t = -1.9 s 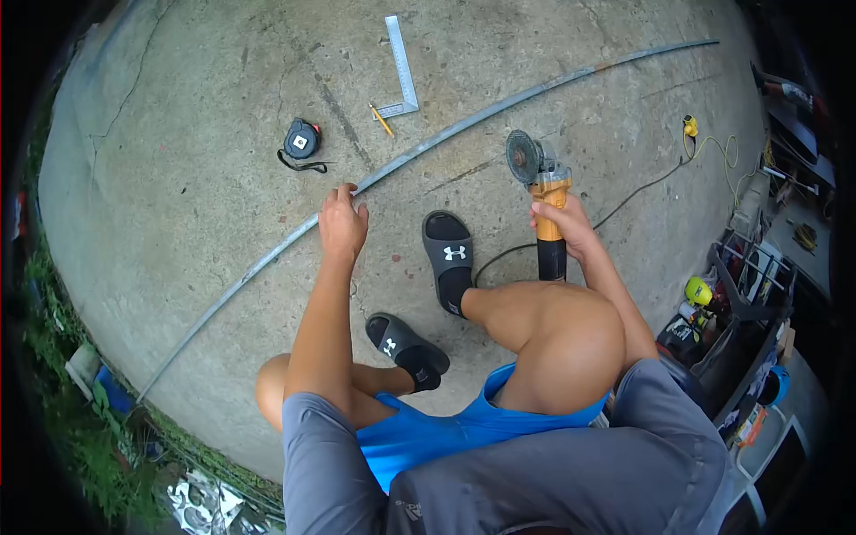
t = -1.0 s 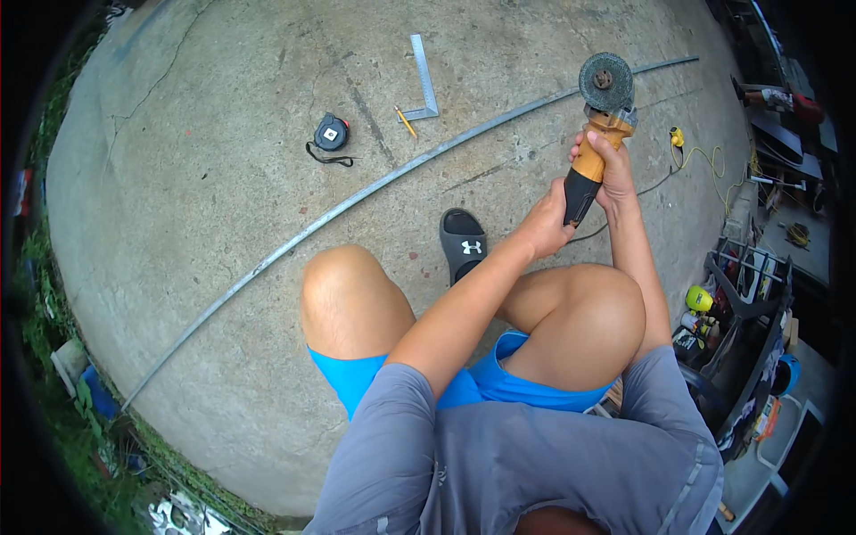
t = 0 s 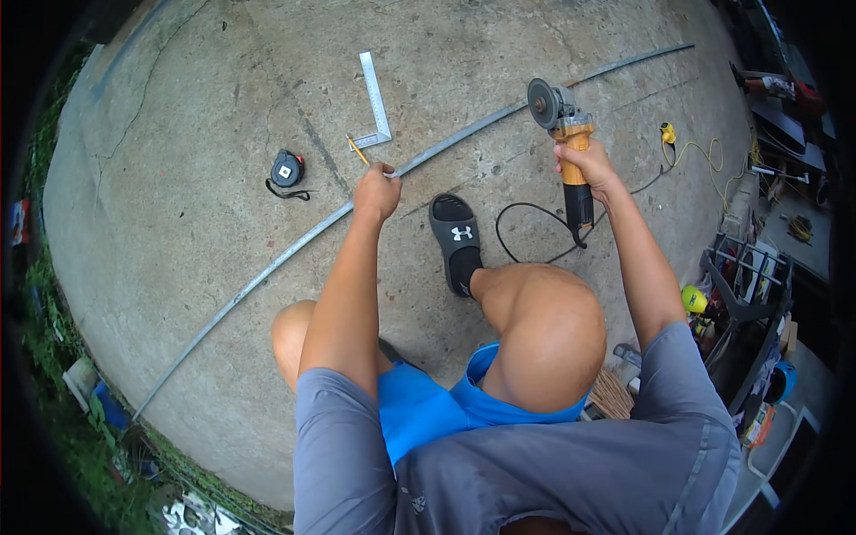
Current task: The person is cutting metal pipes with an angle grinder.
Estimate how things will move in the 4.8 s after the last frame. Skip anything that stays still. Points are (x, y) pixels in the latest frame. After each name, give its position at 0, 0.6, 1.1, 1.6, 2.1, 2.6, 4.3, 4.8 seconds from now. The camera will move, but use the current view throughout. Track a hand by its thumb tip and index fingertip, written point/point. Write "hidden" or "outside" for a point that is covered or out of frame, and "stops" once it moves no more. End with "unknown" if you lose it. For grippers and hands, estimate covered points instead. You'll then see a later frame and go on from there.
orange and black angle grinder: (572, 147) (533, 169) (516, 180) (507, 177) stops
right hand: (554, 150)/(556, 146) (518, 176)/(522, 171) (503, 188)/(507, 184) (494, 186)/(499, 181) stops

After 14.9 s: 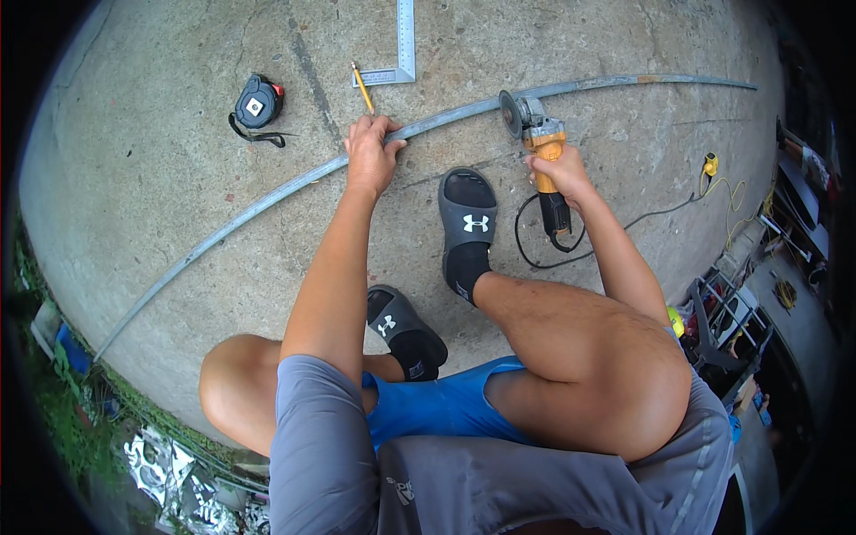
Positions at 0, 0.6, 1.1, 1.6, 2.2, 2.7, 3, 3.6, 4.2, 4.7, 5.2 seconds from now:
orange and black angle grinder: (548, 156) (539, 154) (537, 151) (547, 151) (548, 150) (553, 149) (573, 153) (569, 168) (558, 170) (559, 168) (548, 175)
right hand: (525, 159)/(531, 155) (524, 157)/(529, 153) (520, 156)/(525, 152) (526, 155)/(531, 152) (526, 153)/(531, 149) (534, 153)/(538, 148) (554, 153)/(557, 148) (551, 168)/(555, 160) (540, 172)/(545, 166) (542, 170)/(545, 165) (532, 178)/(537, 173)

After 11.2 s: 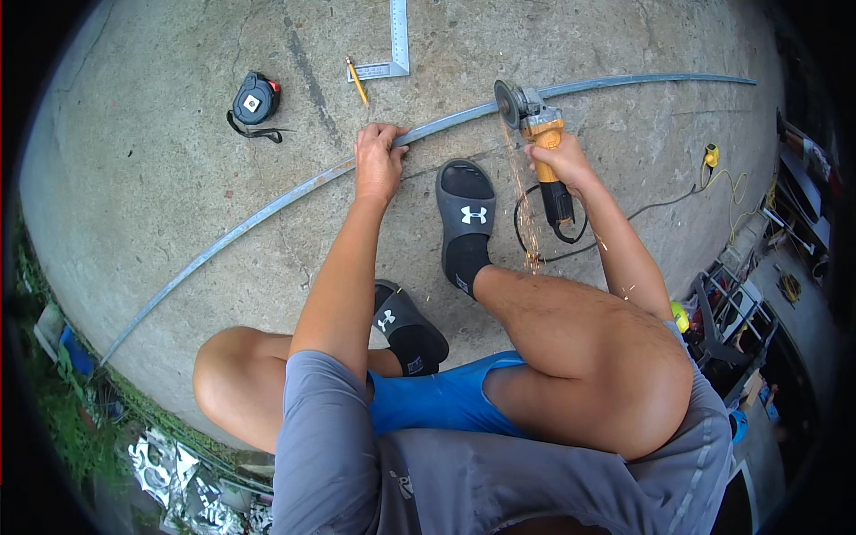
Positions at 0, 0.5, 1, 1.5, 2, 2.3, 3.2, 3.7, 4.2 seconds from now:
orange and black angle grinder: (544, 144) (552, 144) (550, 149) (549, 153) (549, 151) (567, 145) (559, 167) (557, 163) (552, 163)
right hand: (525, 149)/(530, 146) (532, 147)/(537, 144) (531, 153)/(535, 149) (529, 157)/(535, 153) (529, 154)/(535, 150) (546, 148)/(550, 142) (540, 169)/(545, 164) stops

